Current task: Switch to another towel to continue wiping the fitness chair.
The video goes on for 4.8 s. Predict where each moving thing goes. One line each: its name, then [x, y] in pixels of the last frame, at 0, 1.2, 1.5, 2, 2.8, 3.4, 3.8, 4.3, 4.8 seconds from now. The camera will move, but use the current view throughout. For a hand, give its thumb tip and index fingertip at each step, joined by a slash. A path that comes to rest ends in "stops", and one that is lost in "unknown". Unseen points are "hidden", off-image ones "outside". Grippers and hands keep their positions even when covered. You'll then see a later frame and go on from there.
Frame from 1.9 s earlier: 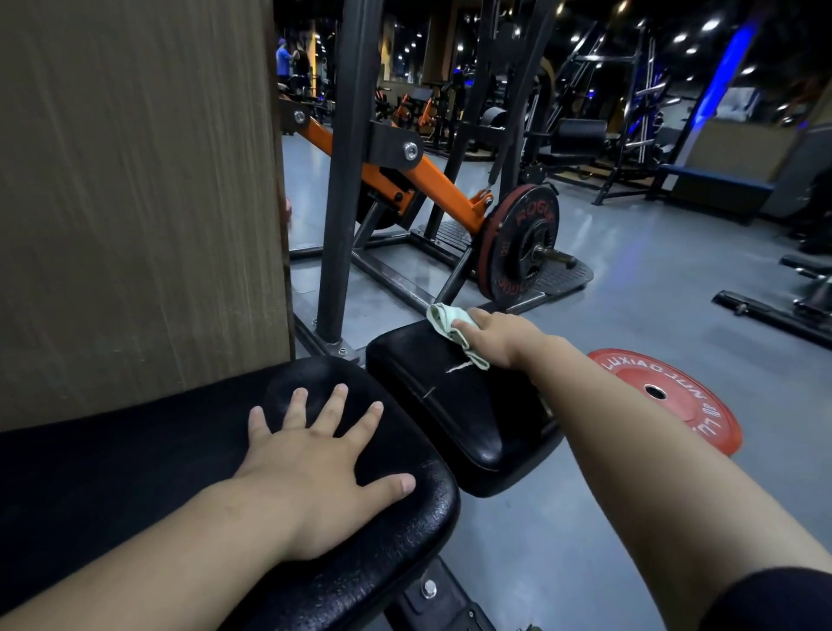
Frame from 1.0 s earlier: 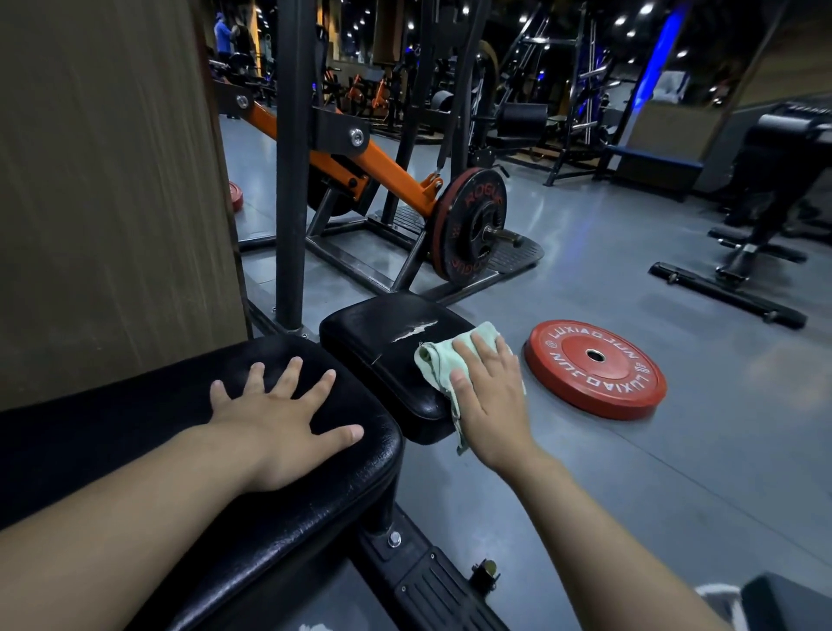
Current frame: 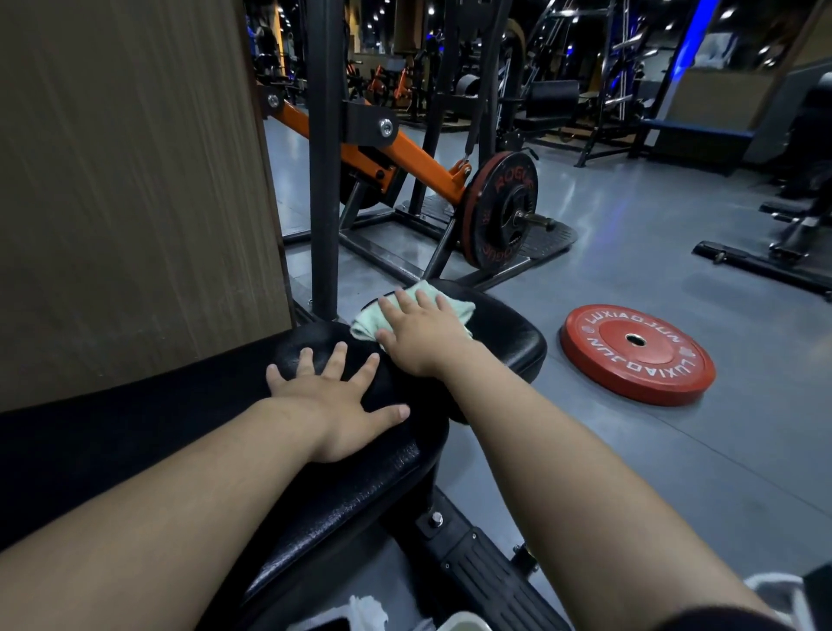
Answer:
light green towel: [410, 312] [428, 334] [415, 344] [340, 397] [346, 451] [262, 421] [223, 391] [160, 592] [107, 415]
left hand: [407, 403]/[377, 349] [410, 404]/[377, 351] [406, 397]/[370, 349] [289, 461]/[252, 382] [280, 497]/[236, 389] [166, 593]/[144, 438] [173, 586]/[135, 438] outside outside
right hand: [381, 326]/[385, 291] [411, 333]/[413, 318] [412, 320]/[424, 353] [302, 416]/[303, 369] [294, 477]/[292, 415] [173, 448]/[200, 389] [144, 414]/[166, 365] outside/[72, 542] outside/[41, 388]

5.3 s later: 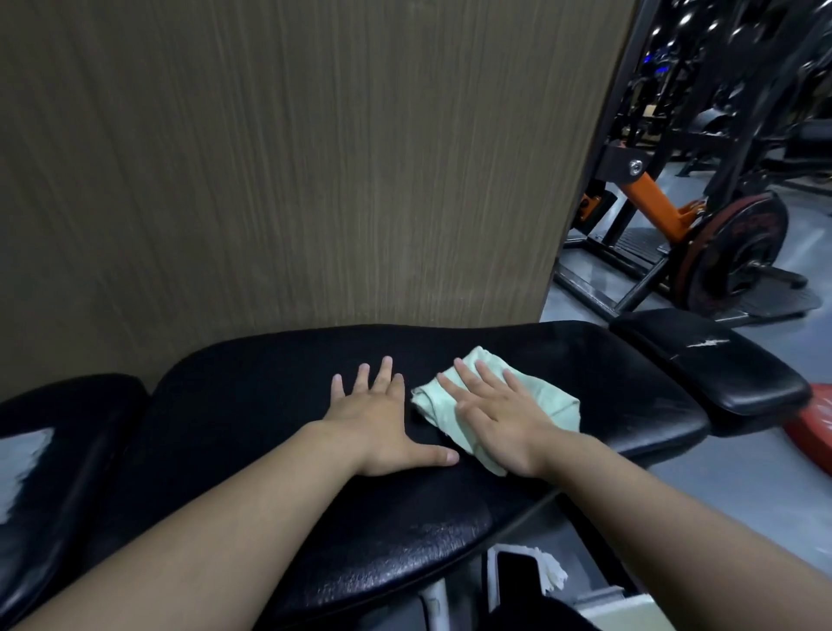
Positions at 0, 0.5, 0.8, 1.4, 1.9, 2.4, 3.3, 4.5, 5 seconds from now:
light green towel: [491, 403] [468, 433] [437, 349] [435, 439] [369, 426] [356, 342] [288, 449] [253, 571] [226, 382]
left hand: [457, 456]/[398, 369] [378, 484]/[353, 396] [376, 483]/[353, 394] [331, 452]/[314, 379] [293, 469]/[279, 391] [287, 468]/[278, 387] [200, 470]/[198, 404] [129, 508]/[120, 422] [92, 471]/[96, 411]
right hand: [460, 398]/[439, 369] [423, 443]/[404, 402] [396, 349]/[392, 325] [395, 453]/[376, 407] [315, 447]/[316, 392] [314, 350]/[316, 322] [239, 473]/[232, 420] outside/[200, 558] [165, 393]/[179, 355]

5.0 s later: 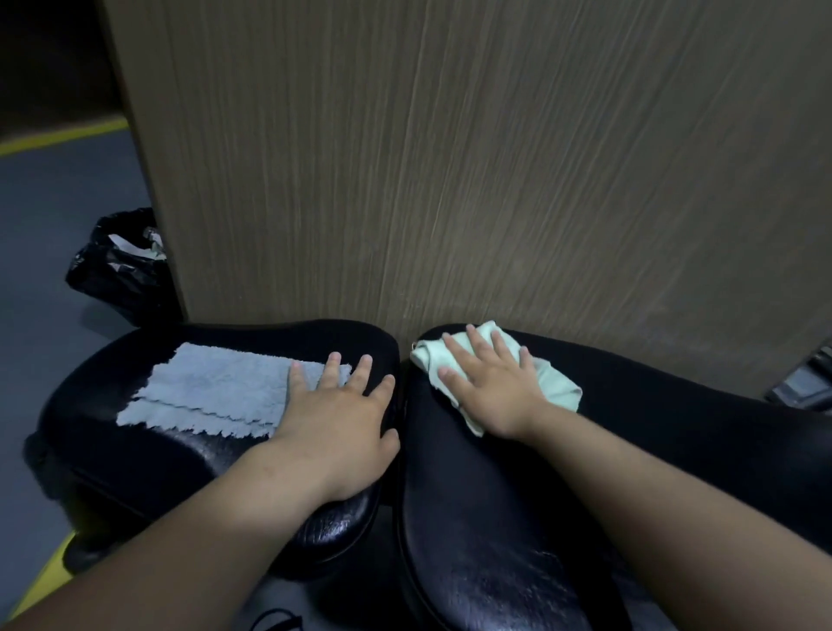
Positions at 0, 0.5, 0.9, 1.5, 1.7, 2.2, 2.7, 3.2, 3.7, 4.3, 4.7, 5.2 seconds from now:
light green towel: [491, 372] [493, 414] [498, 557] [449, 343] [449, 339] [491, 341] [556, 353] [653, 381] [786, 418] outside outside outside
left hand: [395, 422]/[390, 364] [397, 424]/[392, 365] [375, 399]/[388, 372] [385, 361]/[380, 370] [426, 363]/[420, 362] [498, 383]/[482, 365] [599, 421]/[568, 381] [703, 447]/[662, 406] outside/[795, 448] outside outside outside
right hand: [442, 366]/[445, 331] [445, 419]/[434, 370] [417, 591]/[405, 495] [406, 338]/[412, 325] [423, 324]/[412, 331] [463, 330]/[470, 326] [533, 343]/[532, 329] [635, 367]/[629, 359] [766, 403]/[760, 408] outside outside outside

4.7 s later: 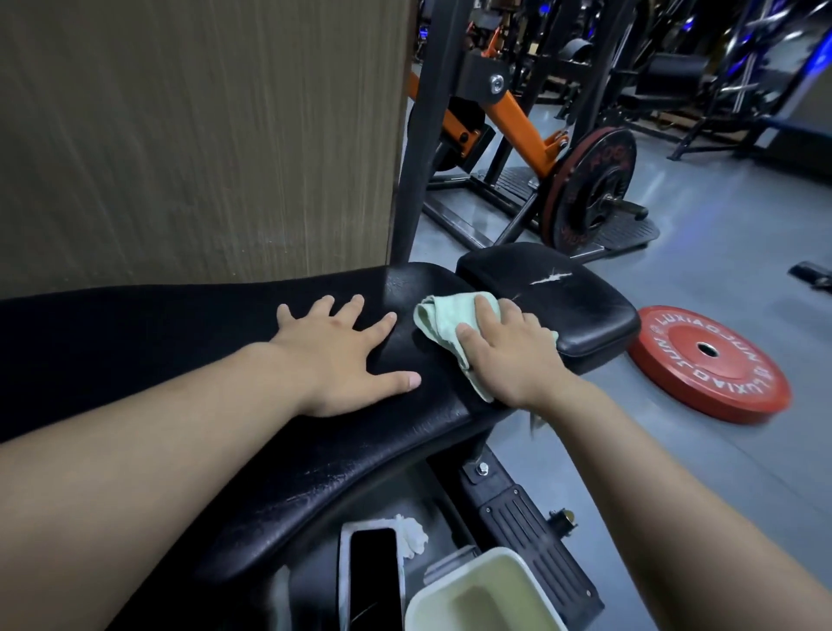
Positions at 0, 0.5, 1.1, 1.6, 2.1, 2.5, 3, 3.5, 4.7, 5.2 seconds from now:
light green towel: [474, 332] [473, 382] [484, 378] [357, 436] [253, 511] [157, 571] outside outside outside outside
left hand: [418, 375]/[396, 311] [424, 375]/[393, 311] [358, 373]/[346, 310] [148, 439]/[154, 365] outside outside outside outside unknown
right hand: [466, 323]/[481, 305] [474, 398]/[480, 343] [480, 423]/[477, 351] [301, 532]/[294, 426] outside/[115, 528] outside outside outside outside unknown

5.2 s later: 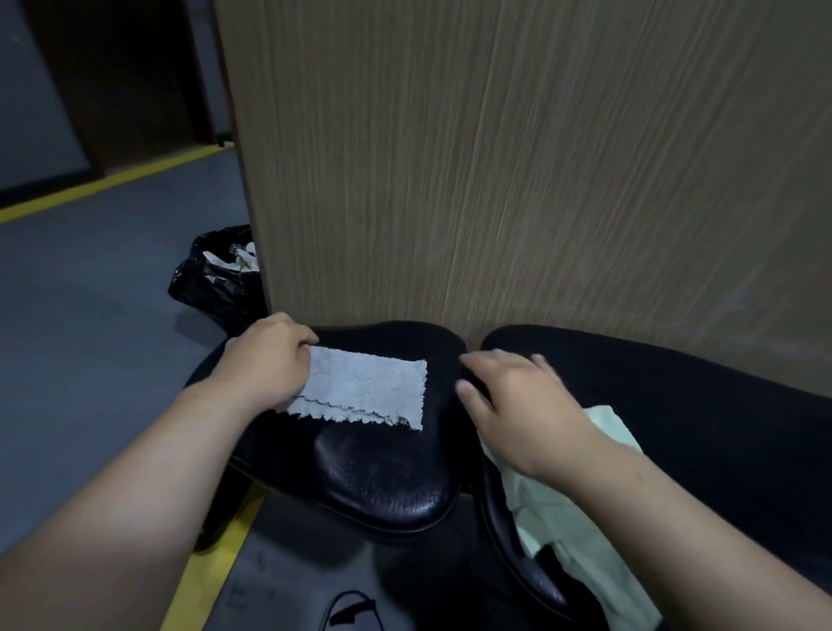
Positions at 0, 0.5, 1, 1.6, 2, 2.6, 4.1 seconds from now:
light green towel: [566, 507] [566, 507] [566, 507] [566, 507] [566, 507] [552, 492] [402, 362]
gray cloth with zigzag edges: [354, 386] [352, 382] [416, 330] [551, 361] [556, 370] [568, 368] [568, 368]
left hand: [299, 343]/[314, 340] [297, 340]/[297, 344] [355, 290]/[357, 293] [509, 321]/[512, 327] [518, 336]/[510, 317] [581, 500]/[572, 446] [379, 349]/[397, 317]
right hand: [458, 376]/[460, 356] [405, 360]/[415, 362] [498, 305]/[511, 302] [623, 326]/[629, 321] [624, 345]/[632, 320] [626, 514]/[577, 433] [399, 341]/[410, 309]

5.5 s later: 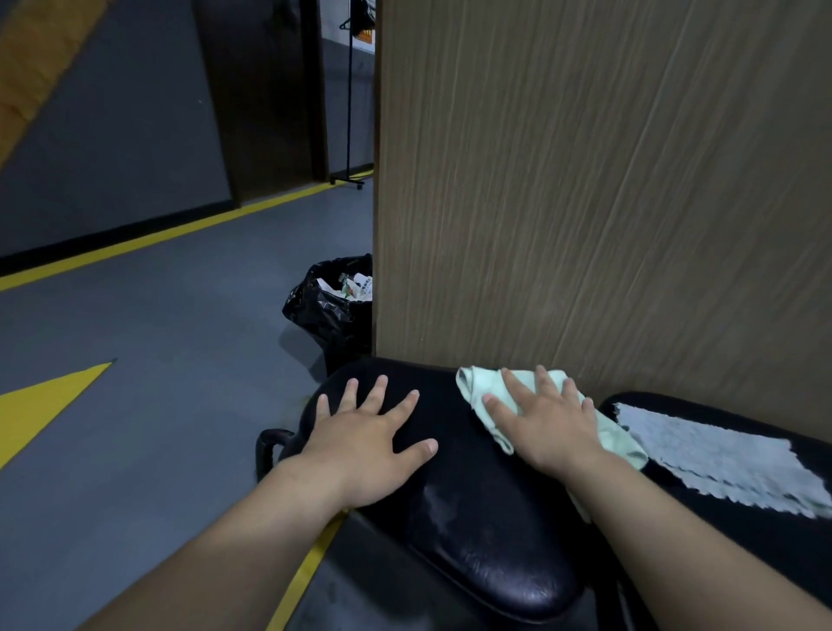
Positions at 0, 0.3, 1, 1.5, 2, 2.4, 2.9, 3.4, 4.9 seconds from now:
light green towel: [539, 416] [534, 400] [528, 540] [507, 383] [469, 378] [393, 366] [376, 381] [405, 472] [524, 450]
left hand: [434, 438]/[417, 385] [433, 439]/[416, 385] [434, 439]/[418, 387] [433, 437]/[417, 380] [427, 437]/[409, 382] [367, 454]/[370, 397] [320, 445]/[306, 399] [312, 396]/[313, 373] [390, 417]/[386, 384]
right hand: [488, 396]/[505, 366] [491, 379]/[503, 357] [470, 504]/[486, 479] [489, 364]/[493, 362] [443, 355]/[445, 367] [367, 348]/[367, 351] [310, 383]/[318, 373] [328, 480]/[371, 427] [478, 448]/[510, 399]

